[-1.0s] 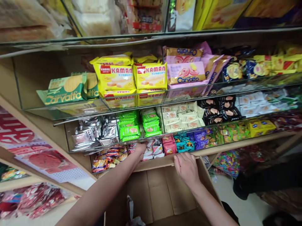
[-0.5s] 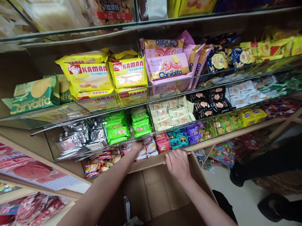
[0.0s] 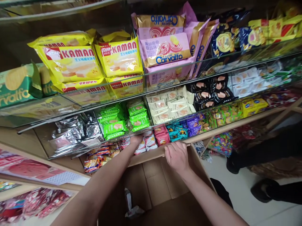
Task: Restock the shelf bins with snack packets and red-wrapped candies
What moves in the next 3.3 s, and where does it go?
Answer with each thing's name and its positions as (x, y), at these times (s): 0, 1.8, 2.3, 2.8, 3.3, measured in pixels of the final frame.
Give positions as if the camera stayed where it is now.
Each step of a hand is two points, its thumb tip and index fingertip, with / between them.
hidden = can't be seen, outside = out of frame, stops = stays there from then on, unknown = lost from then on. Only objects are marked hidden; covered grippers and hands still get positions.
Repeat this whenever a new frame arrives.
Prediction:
empty cardboard box: (153, 188) (154, 197) (157, 202) (153, 208) outside
white and pink snack packet: (136, 212) (136, 212) (136, 212) (141, 216) (144, 185)
left hand: (144, 132)/(140, 131) (146, 146)/(146, 143) (115, 171)/(119, 171) (114, 173)/(116, 176) (129, 198)/(131, 175)
right hand: (166, 148)/(167, 152) (167, 151)/(168, 154) (138, 201)/(134, 197) (139, 215)/(136, 210) (142, 189)/(144, 187)

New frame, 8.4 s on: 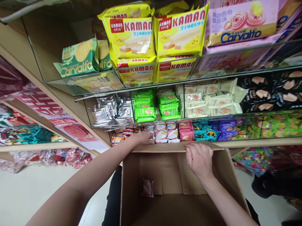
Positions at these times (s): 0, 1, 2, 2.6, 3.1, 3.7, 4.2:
empty cardboard box: (179, 190) (179, 190) (179, 198) (178, 198) (178, 198) (178, 198) (179, 191)
white and pink snack packet: (148, 188) (148, 188) (150, 194) (168, 192) (163, 176) (156, 163) hidden
left hand: (153, 142)/(153, 139) (154, 137)/(153, 134) (153, 196)/(156, 189) (163, 182)/(162, 175) (160, 176)/(155, 160) (153, 166)/(151, 155) (147, 134)/(152, 131)
right hand: (188, 148)/(187, 147) (188, 149)/(187, 147) (189, 150)/(188, 149) (170, 190)/(168, 184) (168, 170)/(167, 170) (172, 166)/(172, 160) (182, 151)/(181, 150)

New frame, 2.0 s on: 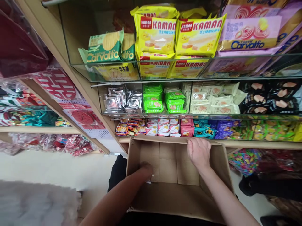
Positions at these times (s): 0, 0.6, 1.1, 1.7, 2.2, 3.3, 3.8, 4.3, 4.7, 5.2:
empty cardboard box: (177, 179) (177, 177) (177, 177) (177, 177) (177, 174) (177, 172) stops
white and pink snack packet: (149, 178) (168, 172) (166, 158) (161, 147) hidden (153, 131) (152, 130) (151, 130) (152, 130) hidden
left hand: (152, 181)/(155, 175) (165, 164)/(163, 159) (164, 157)/(158, 146) (159, 148)/(156, 140) (152, 125)/(155, 123) (157, 126)/(157, 122) unknown
right hand: (189, 141)/(188, 140) (170, 171)/(168, 168) (171, 154)/(169, 155) (175, 150)/(175, 146) (183, 140)/(182, 140) stops

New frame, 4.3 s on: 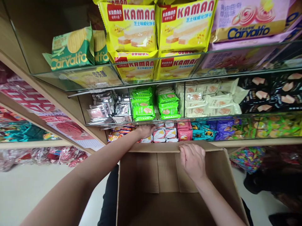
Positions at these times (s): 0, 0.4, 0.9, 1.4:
left hand: (156, 129)/(154, 124) (151, 129)/(152, 126) (164, 134)/(163, 124) (159, 142)/(160, 132)
right hand: (182, 149)/(180, 148) (182, 149)/(180, 149) (182, 149)/(180, 148) (198, 157)/(201, 148)

